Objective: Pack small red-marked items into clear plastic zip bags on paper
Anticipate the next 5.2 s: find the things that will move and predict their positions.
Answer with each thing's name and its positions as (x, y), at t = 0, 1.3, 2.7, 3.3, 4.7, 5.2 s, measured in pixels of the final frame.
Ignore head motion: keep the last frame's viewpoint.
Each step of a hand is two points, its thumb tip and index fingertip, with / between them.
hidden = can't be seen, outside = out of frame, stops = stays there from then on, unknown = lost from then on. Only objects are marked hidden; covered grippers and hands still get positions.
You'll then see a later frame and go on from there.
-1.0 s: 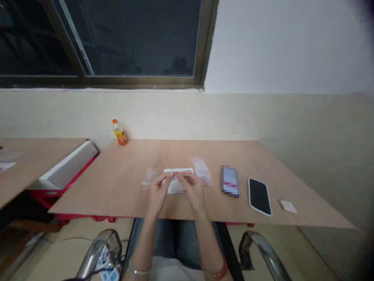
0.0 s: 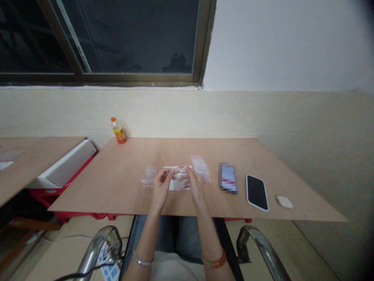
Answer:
clear plastic zip bag: (181, 176) (201, 175) (204, 180) stops
clear plastic zip bag: (149, 175) (149, 175) (157, 172) (168, 174) (170, 173) (174, 178)
left hand: (173, 171)/(174, 171) (199, 179)/(199, 172) (159, 172)/(152, 173) (171, 171)/(167, 171) (171, 169)/(173, 174) (174, 172)/(176, 178)
right hand: (188, 167)/(181, 172) (206, 174)/(207, 167) (170, 174)/(167, 171) (172, 174)/(170, 171) (173, 172)/(171, 171) (174, 171)/(174, 179)

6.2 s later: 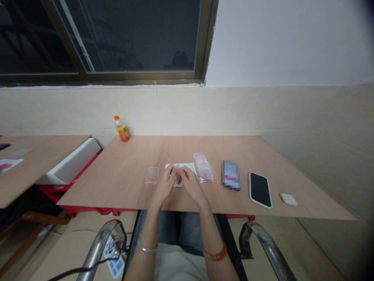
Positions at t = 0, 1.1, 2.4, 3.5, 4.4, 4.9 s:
clear plastic zip bag: (178, 174) (178, 172) (175, 176) (168, 172) stops
left hand: (178, 168)/(178, 175) (178, 169)/(178, 174) (176, 184)/(180, 167) (174, 173)/(169, 166) (177, 180)/(174, 169) (171, 177)/(169, 165)
right hand: (180, 168)/(179, 178) (179, 171)/(177, 177) (178, 179)/(177, 169) (184, 179)/(182, 173) (184, 167)/(182, 159) (181, 180)/(174, 174)

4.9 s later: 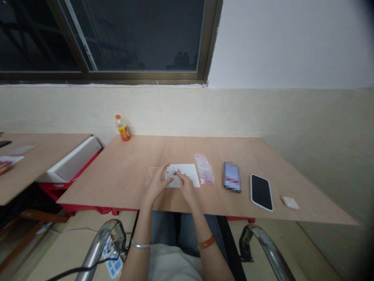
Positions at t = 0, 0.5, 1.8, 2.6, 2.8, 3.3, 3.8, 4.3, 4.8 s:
left hand: (172, 177)/(170, 165) (175, 176)/(171, 167) (175, 184)/(176, 169) (176, 183)/(175, 171) (178, 184)/(178, 171) (178, 184)/(177, 170) (174, 183)/(177, 168) (175, 182)/(175, 168) (176, 179)/(173, 168)
right hand: (181, 180)/(175, 174) (183, 177)/(180, 173) (183, 181)/(182, 173) (186, 173)/(184, 171) (185, 168)/(184, 167) (186, 168)/(183, 168) (181, 179)/(179, 171) (179, 175)/(179, 173) (185, 169)/(184, 171)

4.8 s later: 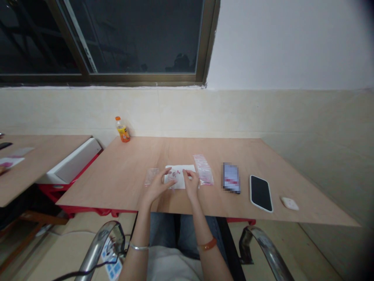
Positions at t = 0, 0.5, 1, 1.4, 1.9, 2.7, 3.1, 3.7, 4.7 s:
right hand: (185, 171)/(183, 172) (180, 169)/(177, 167) (183, 175)/(181, 172) (180, 173)/(179, 171) (182, 170)/(182, 171) (179, 170)/(178, 169) (177, 176)/(176, 175) (178, 178)/(175, 178) (179, 167)/(176, 169)

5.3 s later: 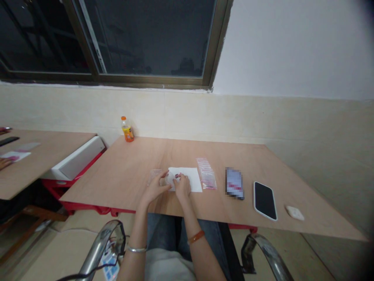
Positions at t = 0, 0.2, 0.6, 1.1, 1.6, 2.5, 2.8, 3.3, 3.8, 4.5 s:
clear plastic zip bag: (168, 180) (168, 181) (169, 181) (172, 180) (173, 180) (176, 175) (176, 178) (178, 180) (181, 179) (182, 180)
left hand: (170, 185)/(170, 172) (169, 185)/(169, 172) (171, 185)/(170, 172) (176, 185)/(174, 172) (177, 186)/(176, 175) (172, 168)/(174, 172) (170, 169)/(172, 169) (173, 171)/(174, 170) (179, 171)/(178, 169) (181, 171)/(180, 171)
right hand: (176, 180)/(177, 177) (177, 179)/(177, 177) (181, 177)/(179, 177) (179, 171)/(178, 171) (177, 183)/(174, 185) (183, 171)/(180, 171) (177, 171)/(172, 171) (177, 172)/(176, 169) (183, 170)/(182, 169) (186, 171)/(184, 170)

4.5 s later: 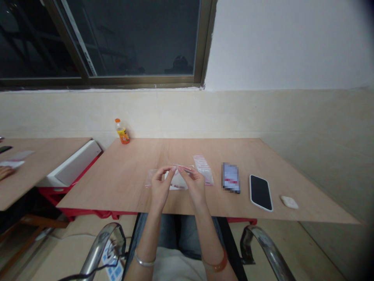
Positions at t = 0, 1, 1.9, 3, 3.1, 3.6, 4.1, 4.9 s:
clear plastic zip bag: (177, 178) (179, 178) hidden (203, 177) stops
clear plastic zip bag: (150, 177) (150, 177) (150, 177) (150, 177) (150, 177) (150, 177) (157, 169) (171, 179)
left hand: (175, 170)/(175, 170) (175, 169)/(176, 170) (197, 172)/(198, 173) (160, 178)/(159, 176) (154, 180)/(151, 179) (151, 183)/(145, 184) (158, 171)/(156, 178) (171, 171)/(171, 182)
right hand: (180, 169)/(178, 168) (185, 169)/(182, 168) (209, 167)/(206, 166) (205, 174)/(208, 167) (205, 174)/(208, 167) (205, 175)/(208, 168) (205, 173)/(208, 167) (172, 182)/(168, 182)

